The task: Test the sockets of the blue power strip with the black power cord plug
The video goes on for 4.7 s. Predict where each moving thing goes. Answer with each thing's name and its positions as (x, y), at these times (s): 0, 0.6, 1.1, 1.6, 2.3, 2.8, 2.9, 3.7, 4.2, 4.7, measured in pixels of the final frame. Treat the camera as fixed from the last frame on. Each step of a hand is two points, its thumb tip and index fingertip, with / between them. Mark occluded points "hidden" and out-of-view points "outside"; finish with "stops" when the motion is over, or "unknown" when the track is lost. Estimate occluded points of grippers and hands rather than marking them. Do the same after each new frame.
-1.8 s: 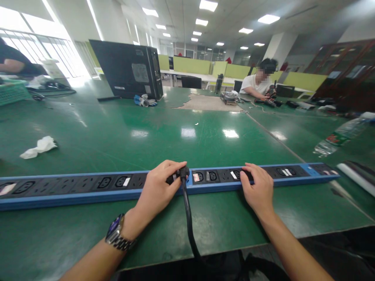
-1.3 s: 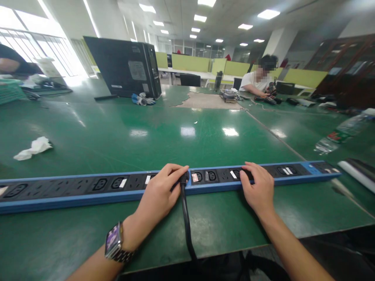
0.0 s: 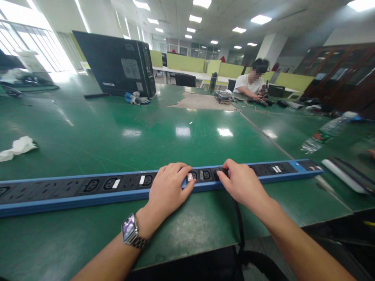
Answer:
black power cord plug: (222, 173) (269, 168) (267, 168) (198, 186) (123, 182) (177, 176) (177, 176) (219, 170) (222, 172) (256, 165)
left hand: (194, 179)/(193, 171) (193, 179)/(193, 172) (193, 179)/(193, 172) (193, 186)/(202, 169) (126, 188)/(126, 173) (180, 181)/(180, 170) (179, 181)/(178, 171) (210, 175)/(211, 150) (202, 180)/(201, 167) (202, 180)/(201, 167)
right hand: (219, 171)/(222, 172) (269, 166)/(270, 168) (264, 168)/(266, 169) (204, 188)/(206, 182) (230, 167)/(228, 167) (231, 167)/(228, 167) (230, 167)/(228, 167) (218, 168)/(215, 168) (218, 169)/(218, 170) (258, 160)/(255, 162)

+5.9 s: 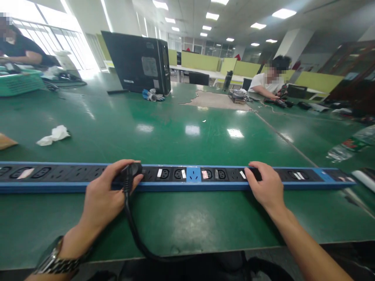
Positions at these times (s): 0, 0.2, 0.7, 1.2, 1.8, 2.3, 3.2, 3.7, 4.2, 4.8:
black power cord plug: (132, 171) (143, 172) (142, 171) (160, 159) (194, 173) (238, 165) (236, 174) (288, 173) (287, 174) (160, 164)
left hand: (141, 175)/(136, 158) (148, 182)/(149, 166) (140, 177)/(151, 163) (160, 169)/(162, 153) (189, 177)/(197, 168) (223, 174)/(226, 148) (208, 176)/(206, 168) (207, 176)/(206, 169) (207, 176)/(205, 169) (156, 170)/(159, 154)
right hand: (249, 169)/(249, 166) (249, 170)/(247, 169) (250, 171)/(247, 168) (251, 171)/(247, 168) (249, 170)/(246, 168) (234, 164)/(231, 163) (237, 171)/(237, 169) (289, 170)/(291, 170) (289, 173)/(290, 172) (224, 166)/(226, 159)

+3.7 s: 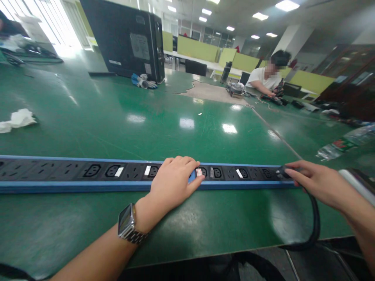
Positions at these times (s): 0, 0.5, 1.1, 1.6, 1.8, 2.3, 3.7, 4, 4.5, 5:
black power cord plug: (282, 173) (281, 174) (146, 163) (129, 170) (125, 172) (180, 170) (181, 168) (187, 173) (228, 165) (233, 172)
left hand: (201, 175)/(200, 167) (201, 176)/(199, 167) (140, 170)/(144, 151) (128, 179)/(133, 163) (124, 179)/(131, 165) (176, 175)/(182, 164) (182, 172)/(186, 162) (182, 177)/(190, 168) (224, 171)/(230, 148) (205, 176)/(207, 162)
right hand: (284, 170)/(285, 170) (283, 173)/(284, 171) (221, 167)/(222, 158) (237, 167)/(235, 166) (238, 167)/(235, 166) (237, 167)/(234, 166) (238, 167)/(234, 166) (237, 167)/(233, 167) (227, 168)/(224, 163) (229, 168)/(228, 167)

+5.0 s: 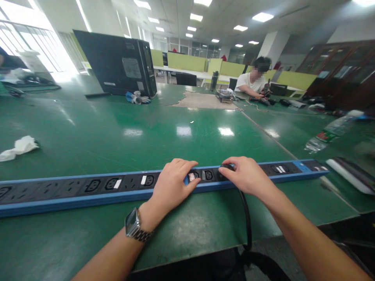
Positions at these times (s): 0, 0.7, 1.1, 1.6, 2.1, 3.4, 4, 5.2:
black power cord plug: (224, 172) (269, 170) (269, 168) (160, 180) (125, 184) (226, 173) (222, 172) (219, 183)
left hand: (198, 179)/(198, 165) (199, 179)/(199, 168) (199, 179)/(198, 169) (171, 180)/(173, 164) (134, 191)/(135, 176) (206, 180)/(205, 158) (202, 183)/(201, 170) (218, 195)/(219, 169)
right hand: (219, 168)/(220, 168) (268, 165)/(271, 166) (268, 166)/(270, 167) (218, 171)/(214, 164) (231, 171)/(229, 168) (227, 167)/(225, 167) (221, 167)/(223, 172) (224, 182)/(217, 174)

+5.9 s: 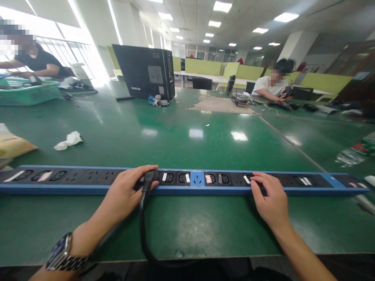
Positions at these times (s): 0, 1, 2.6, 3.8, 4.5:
black power cord plug: (149, 177) (201, 173) (291, 178) (152, 176) (198, 176)
left hand: (158, 180)/(157, 168) (209, 178)/(206, 165) (212, 193)/(212, 170) (152, 183)/(154, 170) (196, 178)/(202, 171)
right hand: (254, 182)/(251, 181) (258, 176)/(254, 176) (287, 173)/(288, 176) (256, 183)/(254, 183) (258, 183)/(255, 184)

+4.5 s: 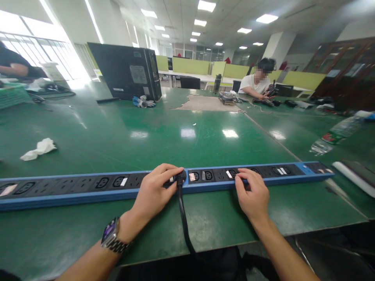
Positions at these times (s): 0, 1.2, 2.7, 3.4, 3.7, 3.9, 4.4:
black power cord plug: (180, 177) (273, 167) (128, 179) (210, 181) (228, 173) (225, 171) (272, 169)
left hand: (177, 179)/(184, 172) (182, 181)/(182, 172) (129, 183)/(127, 169) (203, 186)/(211, 167) (196, 190)/(197, 169) (194, 191)/(195, 172) (193, 192)/(197, 173)
right hand: (239, 179)/(237, 179) (275, 164)/(277, 165) (232, 173)/(230, 172) (213, 185)/(213, 173) (225, 170)/(223, 172) (221, 169)/(222, 175) (272, 165)/(270, 165)

